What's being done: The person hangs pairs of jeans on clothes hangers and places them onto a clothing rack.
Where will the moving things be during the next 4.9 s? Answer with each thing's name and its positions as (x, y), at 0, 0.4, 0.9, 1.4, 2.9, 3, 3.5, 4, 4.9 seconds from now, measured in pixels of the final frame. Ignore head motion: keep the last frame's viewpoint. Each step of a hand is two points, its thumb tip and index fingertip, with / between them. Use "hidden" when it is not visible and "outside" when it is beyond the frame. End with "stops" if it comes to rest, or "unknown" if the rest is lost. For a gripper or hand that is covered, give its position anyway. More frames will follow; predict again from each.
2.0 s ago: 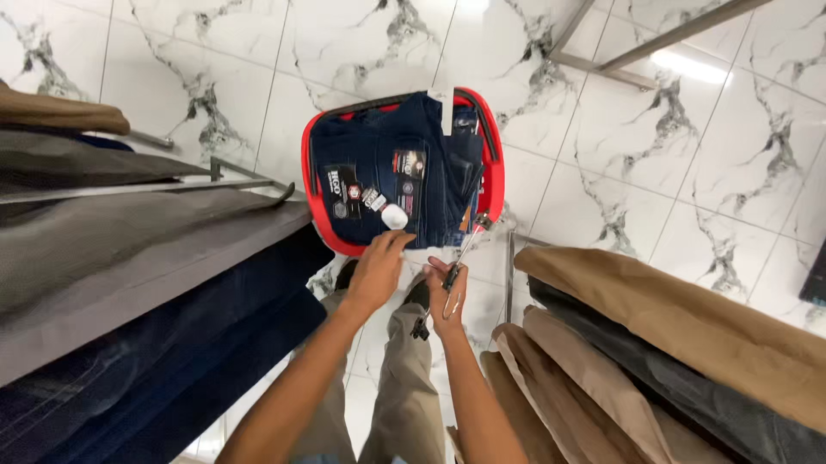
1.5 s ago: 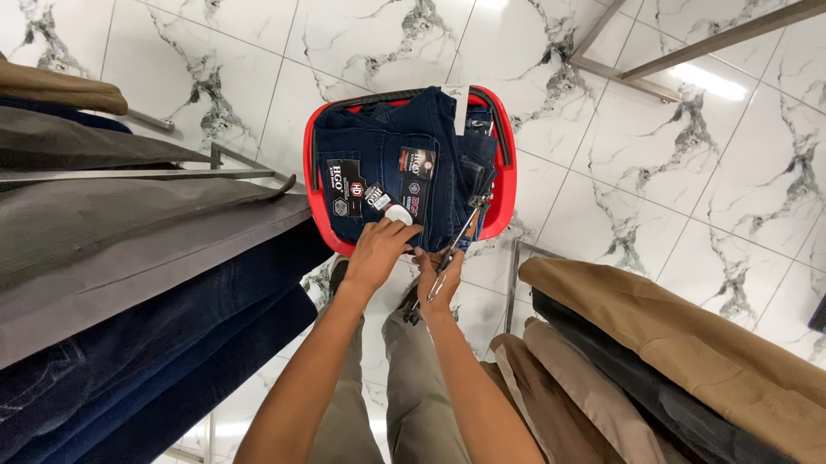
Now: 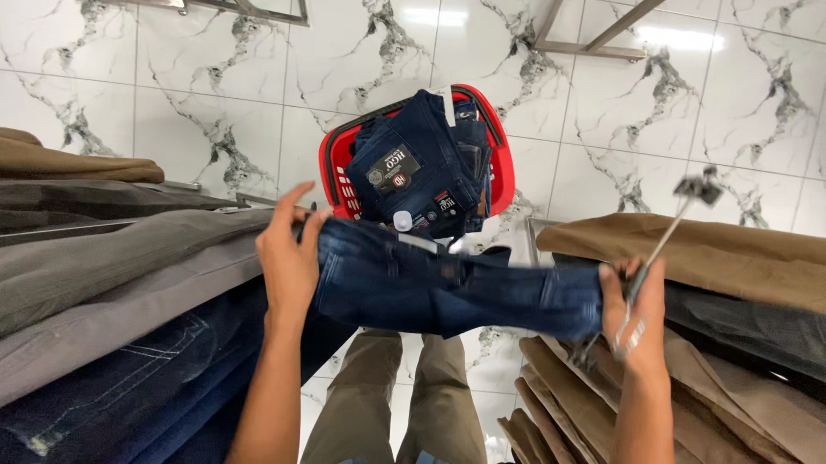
dark blue jeans: (452, 286) (454, 212) (434, 192) (422, 196) (413, 177) (408, 170) (415, 173) (411, 173) (389, 187)
metal hanger with black clips: (635, 284) (602, 183) (539, 150) (474, 185) (537, 104) (537, 101) (530, 115) (535, 122) (421, 130)
left hand: (327, 210)/(311, 184) (358, 180)/(338, 155) (349, 170)/(342, 160) (404, 182)/(393, 170) (373, 154)/(370, 156) (363, 143)/(360, 147) (363, 141)/(356, 147) (364, 146)/(350, 144) (358, 174)/(356, 155)
right hand: (604, 265)/(624, 274) (579, 178)/(593, 179) (514, 151)/(522, 137) (457, 188)/(465, 188) (457, 147)/(458, 147) (456, 138)/(456, 137) (454, 135)/(453, 131) (460, 135)/(461, 130) (377, 158)/(361, 133)

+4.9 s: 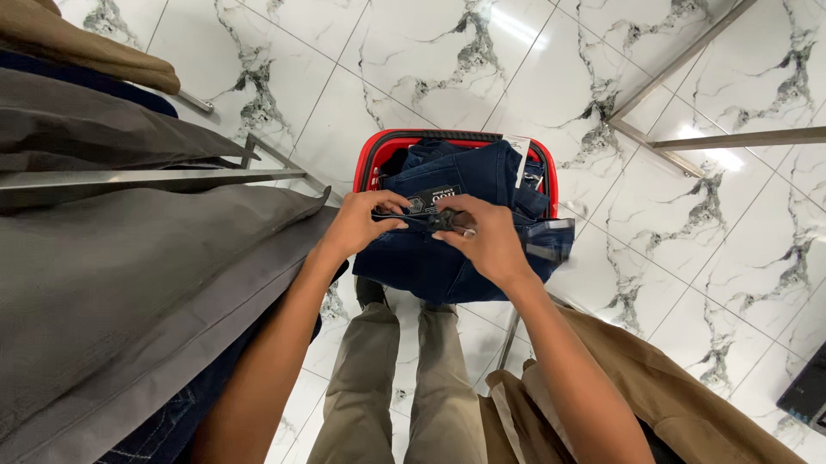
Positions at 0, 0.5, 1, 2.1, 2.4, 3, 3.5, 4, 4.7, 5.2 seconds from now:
dark blue jeans: (439, 264) (428, 268) (427, 266) (446, 253) (464, 258) (510, 270) (512, 270) (517, 272) (510, 274) (509, 267)
metal hanger with black clips: (503, 226) (492, 220) (484, 217) (481, 222) (482, 225) (485, 232) (478, 240) (481, 244) (472, 247) (490, 246)
left hand: (406, 224)/(412, 202) (403, 232)/(404, 201) (401, 231)/(389, 198) (554, 264)/(564, 221) (553, 249)/(565, 222) (581, 237)/(577, 208) (585, 237)/(575, 218) (583, 244)/(581, 214) (578, 253)/(581, 210) (491, 241)/(489, 206)
right hand: (440, 231)/(435, 197) (419, 230)/(411, 206) (406, 225)/(398, 205) (564, 238)/(558, 240) (583, 245)/(570, 244) (567, 261)/(566, 260) (564, 265)/(564, 268) (569, 261)/(568, 264) (569, 258)/(574, 247) (560, 256)/(563, 227)

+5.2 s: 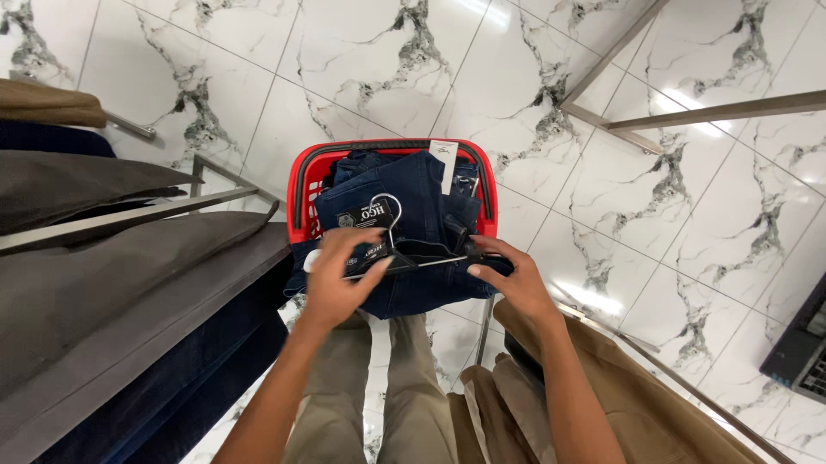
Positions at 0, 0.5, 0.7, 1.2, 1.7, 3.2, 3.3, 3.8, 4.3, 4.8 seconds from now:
dark blue jeans: (410, 286) (395, 292) (385, 307) outside outside outside outside outside hidden hidden
metal hanger with black clips: (400, 263) (396, 261) (385, 276) outside outside outside outside outside hidden hidden
left hand: (388, 263)/(380, 228) (304, 283)/(315, 264) (291, 308)/(289, 287) outside outside outside outside outside unknown
right hand: (469, 267)/(474, 236) (470, 269)/(474, 246) (466, 283)/(470, 258) outside outside outside outside outside unknown

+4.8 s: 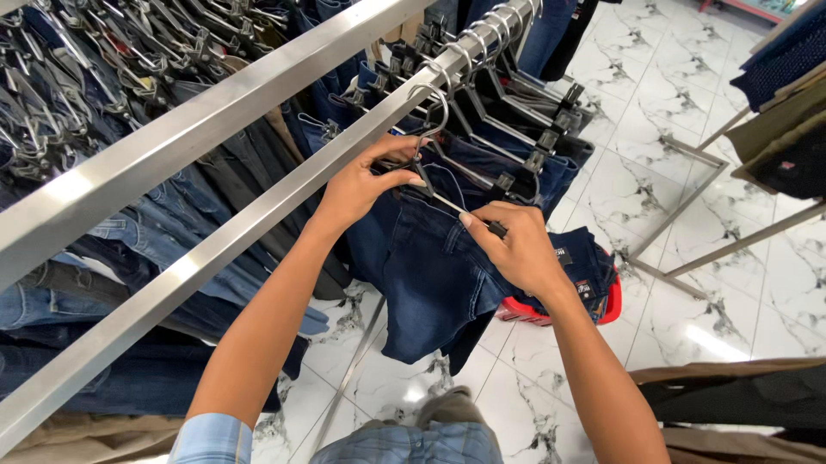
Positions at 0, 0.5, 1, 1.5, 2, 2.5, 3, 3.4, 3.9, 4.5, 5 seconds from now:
dark blue jeans: (432, 271) (428, 245) (422, 250) (420, 252) (405, 233) (424, 234) (428, 242) (433, 246) (429, 247) (437, 259) (372, 231)
metal hanger with black clips: (419, 183) (417, 158) (405, 164) stops
left hand: (419, 176)/(420, 134) (414, 151)/(393, 130) (308, 145)/(317, 139) (324, 183)/(329, 169) (341, 235)/(328, 239) (326, 260)/(322, 262) (394, 289)/(394, 272) (418, 292)/(414, 292) (416, 316)/(411, 317) (374, 343)/(375, 343) (335, 261)/(331, 262)
right hand: (467, 212)/(461, 229) (462, 187)/(460, 185) (453, 250)/(471, 239) (462, 264)/(495, 255) (484, 273)/(510, 266) (467, 293)/(474, 296) (454, 299)/(460, 295) (445, 296)/(451, 297) (429, 321)/(432, 323) (417, 383)/(413, 381) (368, 263)/(377, 254)

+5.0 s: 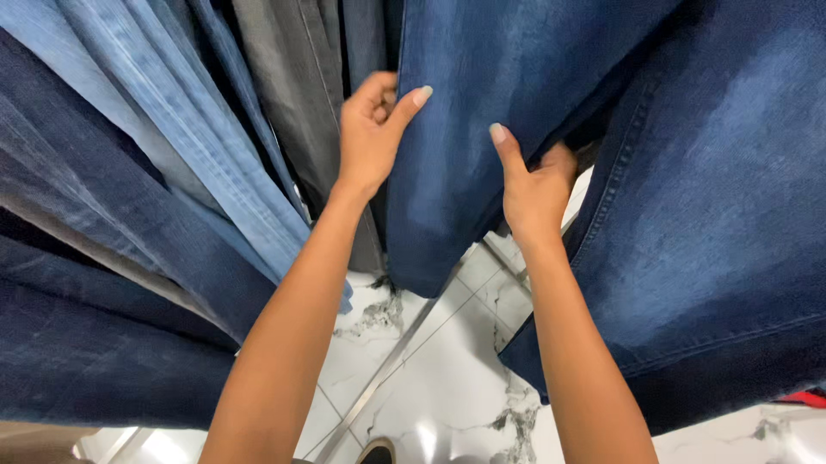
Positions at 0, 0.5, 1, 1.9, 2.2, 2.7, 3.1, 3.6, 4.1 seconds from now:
dark blue jeans: (478, 129) (478, 127) (491, 169) (675, 90) (675, 90) (675, 90) (675, 90) (791, 79) outside
left hand: (424, 92)/(412, 99) (414, 201)/(400, 204) (399, 303)/(383, 308) (467, 57)/(501, 49) (429, 246)/(407, 254) unknown
right hand: (499, 129)/(515, 126) (432, 205)/(464, 188) (420, 311)/(431, 314) (798, 209)/(751, 152) (556, 399)/(542, 392) outside unknown

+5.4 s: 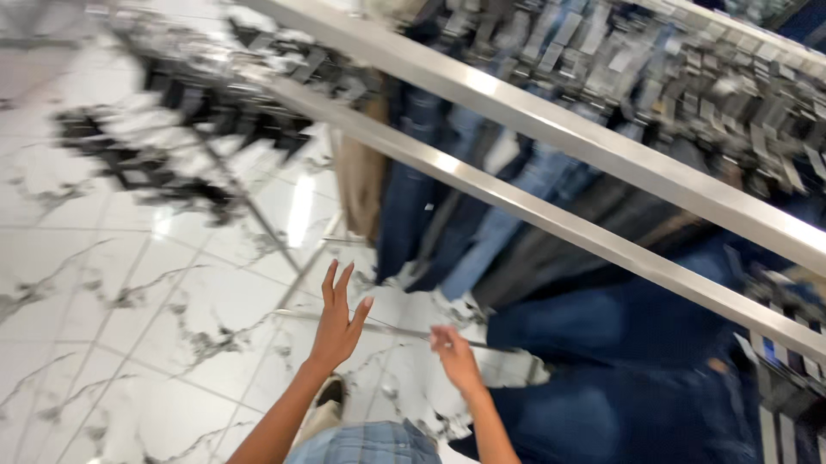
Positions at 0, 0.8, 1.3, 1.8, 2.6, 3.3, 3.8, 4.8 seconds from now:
metal hanger with black clips: hidden (277, 139) (356, 195) (494, 272) outside outside outside outside
left hand: (369, 299)/(354, 265) (210, 266)/(221, 245) (275, 281)/(286, 261) (386, 327)/(396, 307) (574, 437)/(595, 456) outside outside outside
right hand: (435, 338)/(431, 331) (264, 146)/(297, 132) (350, 185)/(378, 167) (491, 277)/(503, 255) outside outside outside outside

